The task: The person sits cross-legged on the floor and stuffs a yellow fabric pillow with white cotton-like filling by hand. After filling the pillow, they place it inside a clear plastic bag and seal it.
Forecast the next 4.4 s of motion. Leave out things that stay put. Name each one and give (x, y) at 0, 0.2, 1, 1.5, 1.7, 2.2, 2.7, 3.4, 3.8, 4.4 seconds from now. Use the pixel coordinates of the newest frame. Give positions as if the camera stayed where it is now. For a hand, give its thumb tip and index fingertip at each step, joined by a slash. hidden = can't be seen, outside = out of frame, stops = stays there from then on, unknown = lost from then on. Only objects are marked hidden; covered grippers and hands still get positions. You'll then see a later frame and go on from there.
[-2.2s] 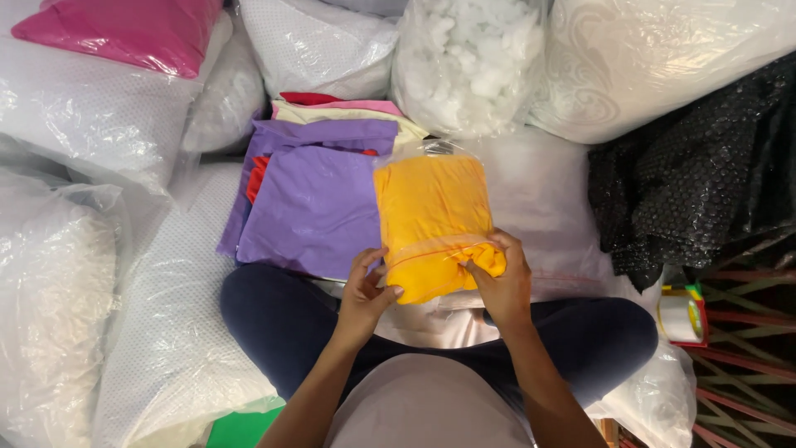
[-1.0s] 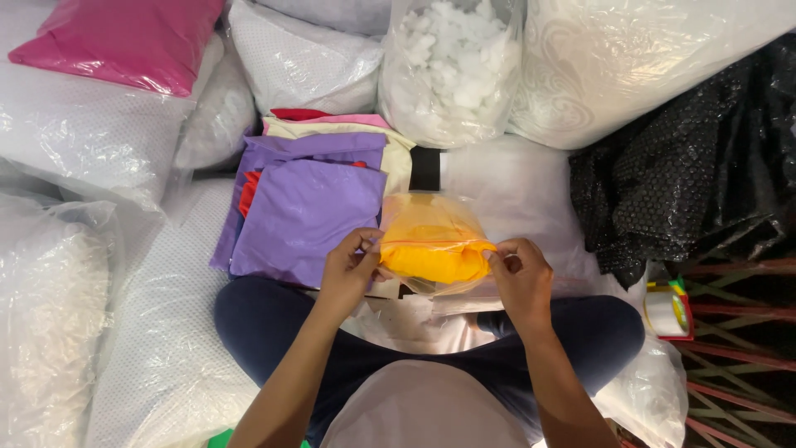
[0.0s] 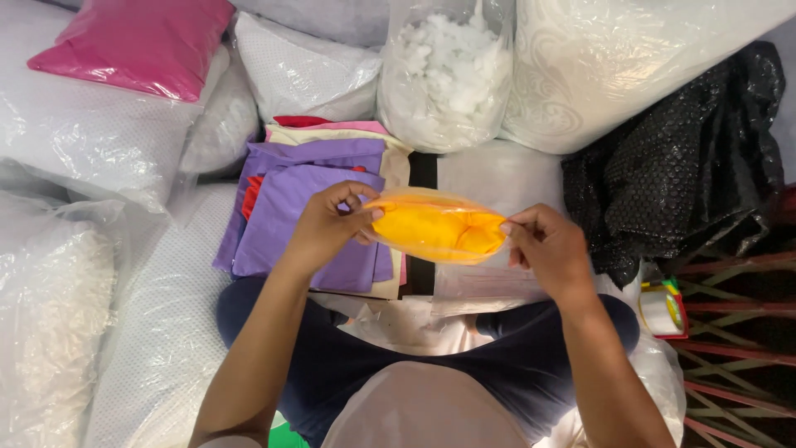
yellow fabric pillow: (438, 228) (448, 229) (466, 219) (449, 220) (442, 235) (453, 230) (458, 220) (463, 211) (454, 207) (439, 213)
clear plastic zip bag: (438, 225) (448, 226) (460, 216) (447, 227) (442, 241) (453, 237) (459, 227) (465, 221) (458, 218) (442, 221)
left hand: (381, 213)/(380, 194) (366, 202)/(365, 186) (355, 161)/(357, 158) (398, 258)/(386, 224) (403, 290)/(393, 275) (427, 285)/(407, 249) (437, 278)/(423, 236) (451, 273)/(446, 237) (434, 288)/(425, 231) (429, 226)/(424, 221)
right hand: (506, 227)/(506, 226) (539, 226)/(546, 222) (515, 192)/(513, 193) (484, 285)/(481, 288) (487, 309)/(487, 309) (433, 305)/(429, 287) (458, 275)/(459, 264) (441, 255)/(444, 269) (433, 263)/(437, 252) (487, 274)/(500, 254)

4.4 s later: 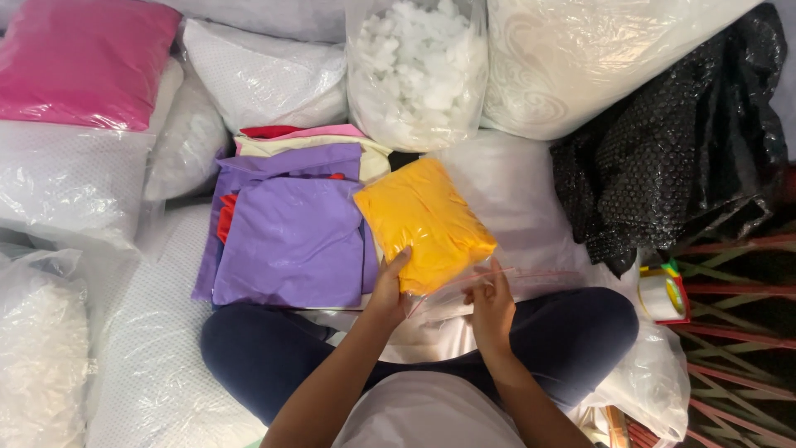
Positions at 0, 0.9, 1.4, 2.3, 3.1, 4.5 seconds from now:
clear plastic zip bag: (427, 233) (422, 238) (424, 239) (414, 230) (409, 232) (422, 219)
left hand: (412, 243)/(407, 235) (401, 255)/(388, 247) (417, 260)/(384, 229) (420, 248)/(409, 215) (407, 311)/(399, 261) (429, 255)/(395, 228)
right hand: (478, 284)/(490, 260) (482, 268)/(491, 265) (512, 256)/(516, 246) (423, 252)/(426, 215) (420, 233)/(418, 206) (422, 247)/(426, 250)

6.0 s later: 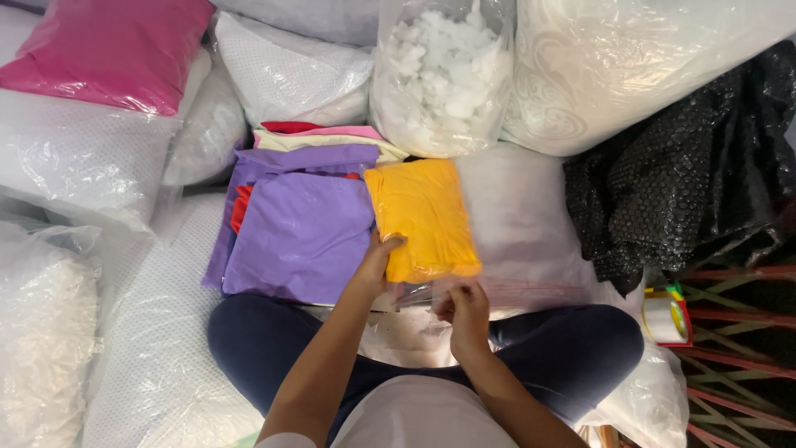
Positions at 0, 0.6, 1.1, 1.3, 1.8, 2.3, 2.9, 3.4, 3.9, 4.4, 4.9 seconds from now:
left hand: (410, 236)/(390, 222) (413, 231)/(382, 225) (400, 228)/(365, 216) (412, 244)/(386, 214) (452, 283)/(459, 265) (459, 259)/(469, 248) (447, 262)/(450, 231) (422, 253)/(421, 222) (410, 179)/(398, 181) (394, 174)/(393, 179) (414, 195)/(386, 170)
right hand: (450, 287)/(453, 289) (427, 263)/(427, 233) (452, 260)/(450, 236) (490, 284)/(483, 292) (454, 294)/(453, 278) (460, 283)/(464, 267) (451, 295)/(451, 296) (434, 250)/(439, 220) (427, 253)/(431, 221) (428, 255)/(431, 221) (430, 244)/(459, 213)

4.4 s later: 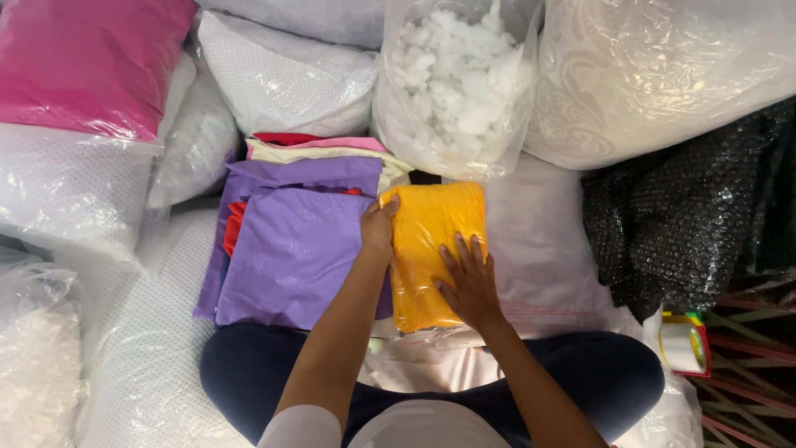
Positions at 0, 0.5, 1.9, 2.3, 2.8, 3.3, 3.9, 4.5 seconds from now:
yellow fabric pillow: (437, 255) (434, 254) (406, 245) (408, 243) (410, 239) (422, 258) stops
clear plastic zip bag: (437, 261) (434, 260) (409, 249) (411, 247) (414, 242) (424, 259) stops
left hand: (399, 194)/(398, 198) (422, 226)/(391, 193) (423, 273)/(416, 239) (408, 251)/(407, 219) (410, 243)/(406, 209) (437, 280)/(438, 247) (435, 274)/(434, 240) (437, 263)/(439, 234)
right hand: (435, 282)/(438, 246) (438, 276)/(469, 239) (424, 267)/(427, 237) (431, 264)/(433, 232) (415, 245)/(418, 214) (438, 282)/(452, 251) (437, 272)/(450, 242) (489, 265)/(484, 249)

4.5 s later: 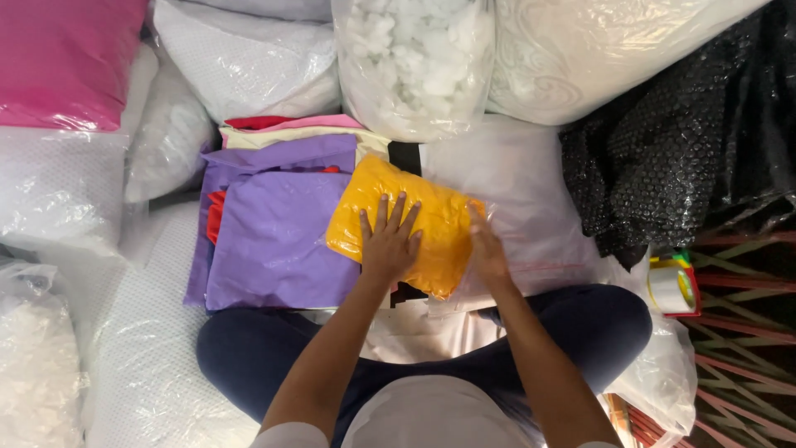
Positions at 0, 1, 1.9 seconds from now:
left hand: (420, 231)/(419, 202) (399, 211)/(395, 181) (400, 213)/(396, 182)
right hand: (472, 229)/(465, 212) (421, 239)/(432, 202) (414, 236)/(425, 204)

